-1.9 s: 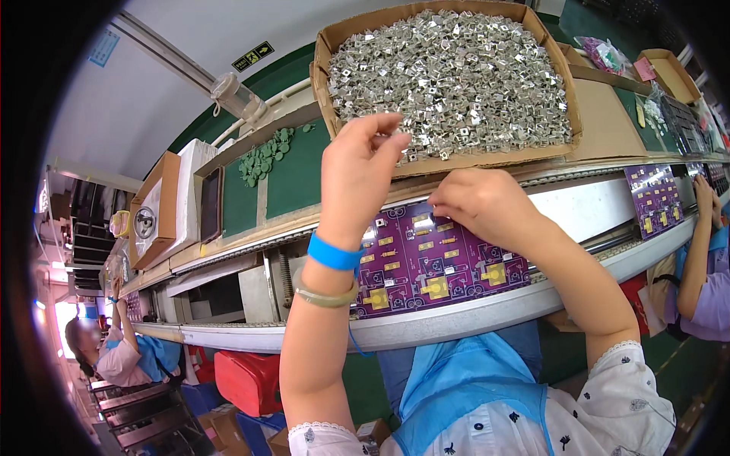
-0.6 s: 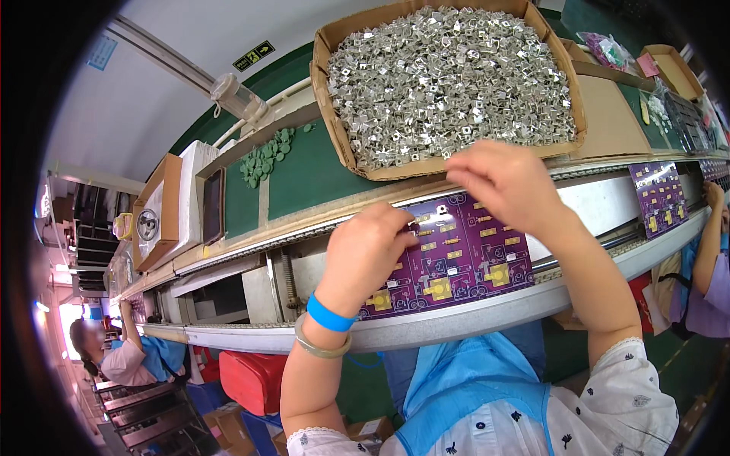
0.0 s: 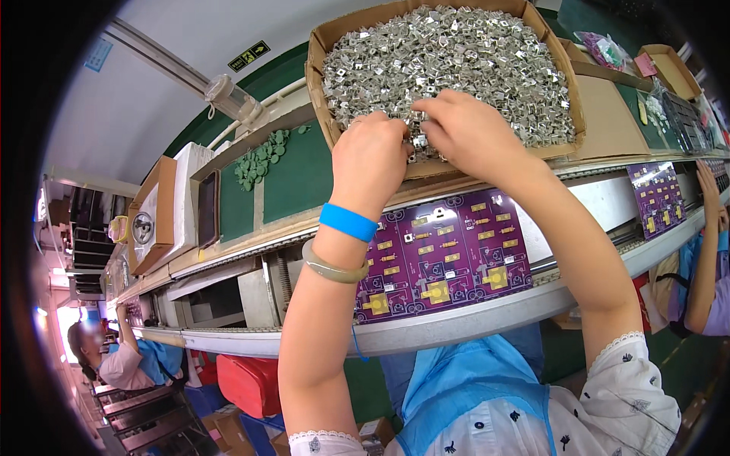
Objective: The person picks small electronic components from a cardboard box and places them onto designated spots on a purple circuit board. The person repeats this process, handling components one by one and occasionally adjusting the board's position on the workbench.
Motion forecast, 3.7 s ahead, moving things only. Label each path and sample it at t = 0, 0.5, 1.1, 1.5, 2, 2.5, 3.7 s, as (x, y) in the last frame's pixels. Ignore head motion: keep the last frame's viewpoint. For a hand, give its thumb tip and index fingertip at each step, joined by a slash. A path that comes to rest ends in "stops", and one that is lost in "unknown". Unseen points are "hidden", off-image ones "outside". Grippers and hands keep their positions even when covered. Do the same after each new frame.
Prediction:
small metal terminal: (417, 117) (494, 196) (494, 199) (496, 199) (495, 199) hidden hidden
small metal terminal: hidden (416, 127) (455, 216) (463, 224) (469, 223) stops
left hand: (402, 145)/(400, 138) (416, 131)/(409, 123) (461, 231)/(469, 205) (457, 230)/(458, 219) (466, 232)/(466, 219) (281, 183)/(277, 179) (292, 142)/(288, 139)
right hand: (425, 124)/(419, 115) (501, 202)/(498, 191) (498, 205)/(496, 190) (503, 203)/(501, 192) (505, 204)/(503, 195) (391, 172)/(384, 162) (477, 182)/(466, 169)

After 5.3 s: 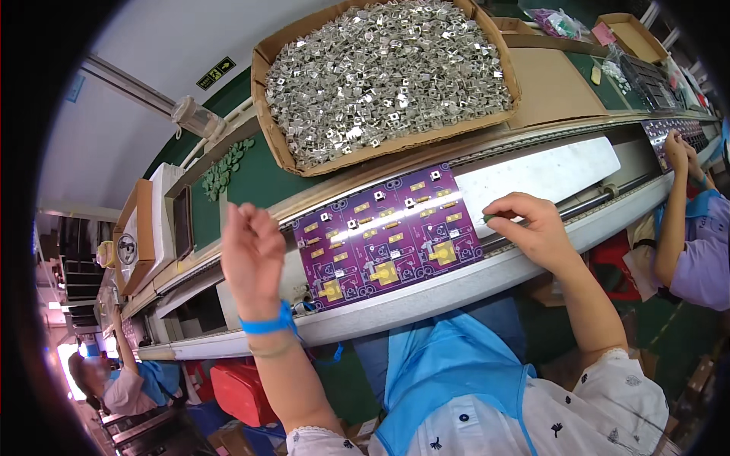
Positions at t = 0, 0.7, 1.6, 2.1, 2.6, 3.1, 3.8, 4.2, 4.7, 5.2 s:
green disc component: (488, 218) (463, 228) (462, 230) (461, 231) (465, 229) (465, 229) hidden hidden hidden hidden
left hand: (234, 204)/(250, 211) (473, 289)/(459, 254) (471, 287)/(461, 256) (472, 284)/(462, 256) (407, 283)/(432, 261) (415, 303)/(450, 282) (436, 293)/(421, 269) stops
right hand: (493, 224)/(486, 211) (471, 232)/(464, 221) (475, 234)/(468, 225) (475, 235)/(467, 226) (476, 234)/(474, 216) (458, 303)/(452, 292) (418, 249)/(412, 241) (421, 245)/(417, 239) (419, 247)/(416, 241) (415, 249)/(413, 244)

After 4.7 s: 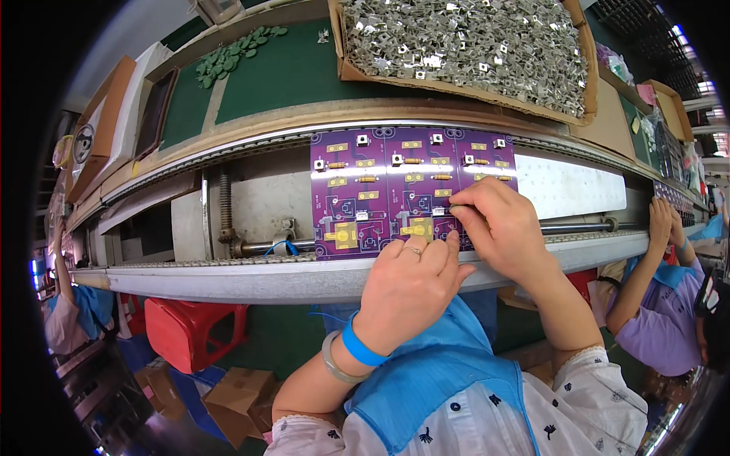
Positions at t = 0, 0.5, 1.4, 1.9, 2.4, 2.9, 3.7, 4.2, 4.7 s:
left hand: (463, 271)/(455, 238) (461, 271)/(456, 237) (470, 263)/(472, 235) (481, 266)/(480, 237) (465, 272)/(459, 222) (327, 266)/(401, 242) (402, 286)/(379, 247) stops
right hand: (458, 212)/(460, 204) (454, 212)/(456, 206) (522, 209)/(518, 193) (514, 215)/(512, 203) (504, 250)/(505, 228) (409, 317)/(401, 306) (399, 214)/(389, 200) (394, 215)/(393, 205) (388, 215)/(392, 206)

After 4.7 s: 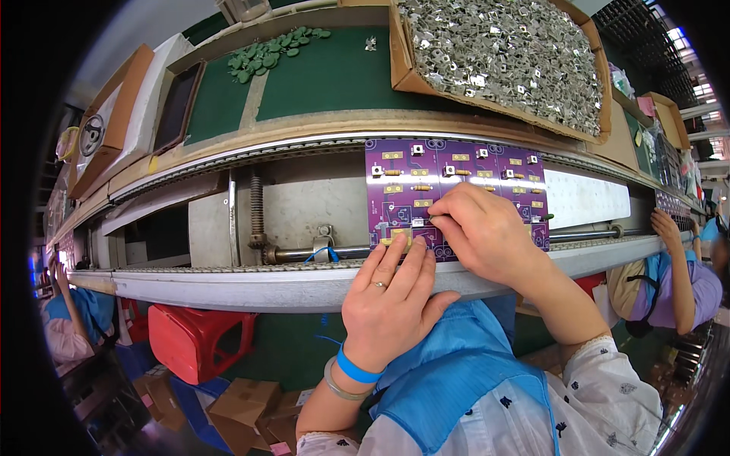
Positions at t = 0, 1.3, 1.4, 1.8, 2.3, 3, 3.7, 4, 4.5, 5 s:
purple circuit board: (460, 199) (462, 201) (462, 202) (468, 202) (486, 204) (486, 204) (628, 206) (642, 210) (632, 210) (631, 204)
green disc component: (431, 217) (424, 218) (423, 219) (420, 212) (418, 218) (418, 218) (418, 218) (418, 218) (418, 218) (584, 226)
left hand: (454, 290)/(431, 253) (449, 289)/(429, 254) (448, 289)/(429, 254) (446, 285)/(427, 252) (375, 369)/(368, 309) (427, 319)/(421, 279) (449, 293)/(435, 268) (564, 221)/(551, 223) (599, 181)/(596, 207) (601, 187)/(600, 207)
right hand: (438, 222)/(443, 214) (434, 224)/(433, 216) (433, 225)/(433, 217) (433, 224)/(429, 209) (341, 289)/(347, 277) (536, 244)/(549, 229) (626, 214)/(626, 209) (639, 220)/(639, 216) (596, 252)/(604, 240) (607, 241)/(617, 224)

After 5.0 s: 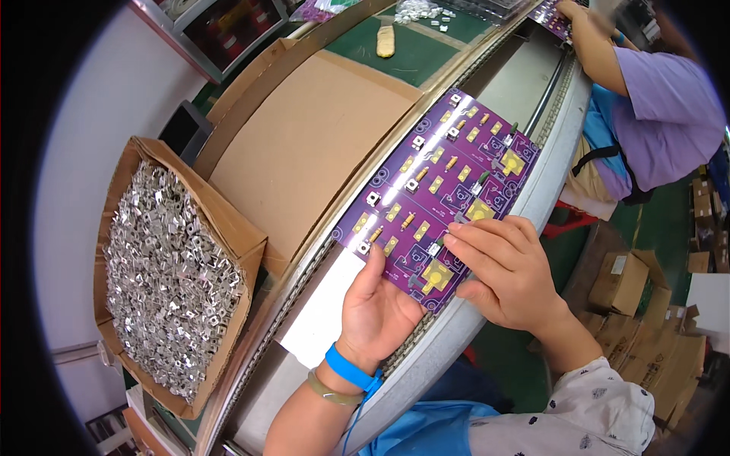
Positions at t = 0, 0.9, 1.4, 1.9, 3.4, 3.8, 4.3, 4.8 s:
purple circuit board: (437, 196) (434, 202) (436, 201) (513, 95) stops
purple circuit board: hidden hidden hidden hidden outside outside (277, 411) (290, 403)
left hand: (370, 239)/(421, 225) (375, 238)/(419, 217) (373, 237)/(421, 218) (355, 318)/(383, 304) outside outside (327, 455)/(299, 442) (195, 341)/(191, 342)
right hand: (452, 291)/(452, 241) (454, 288)/(452, 238) (458, 280)/(455, 234) (425, 352)/(421, 322) (373, 314)/(379, 305) (365, 354)/(369, 346) (239, 361)/(231, 354) (200, 323)/(196, 321)

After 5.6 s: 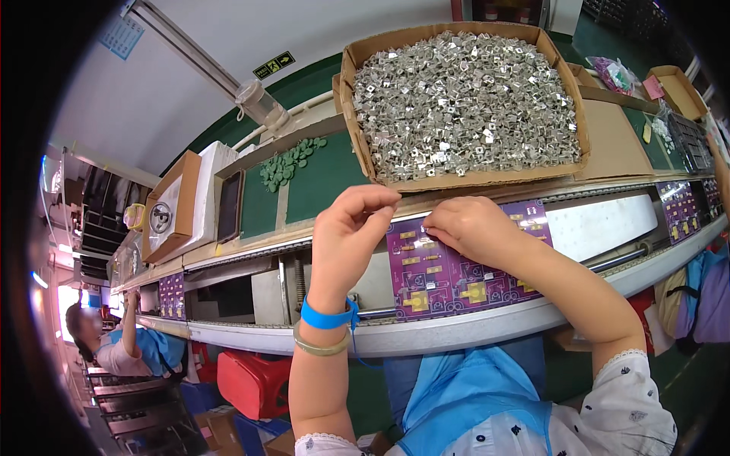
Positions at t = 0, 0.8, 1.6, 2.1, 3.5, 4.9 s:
small metal terminal: (396, 203) (401, 247) (400, 248) (400, 248) hidden hidden
small metal terminal: hidden hidden (481, 135) (483, 213) (478, 220) (478, 220)
small metal terminal: hidden hidden hidden (443, 148) (454, 236) (447, 241)
left hand: (389, 211)/(395, 197) (396, 256)/(405, 236) (460, 162)/(451, 158) (441, 150)/(442, 140) (449, 243)/(455, 227) (482, 147)/(472, 134)
right hand: (431, 233)/(432, 226) (461, 206)/(459, 198) (486, 139)/(488, 127) (496, 217)/(485, 209) (508, 190)/(504, 183) (501, 138)/(498, 128)

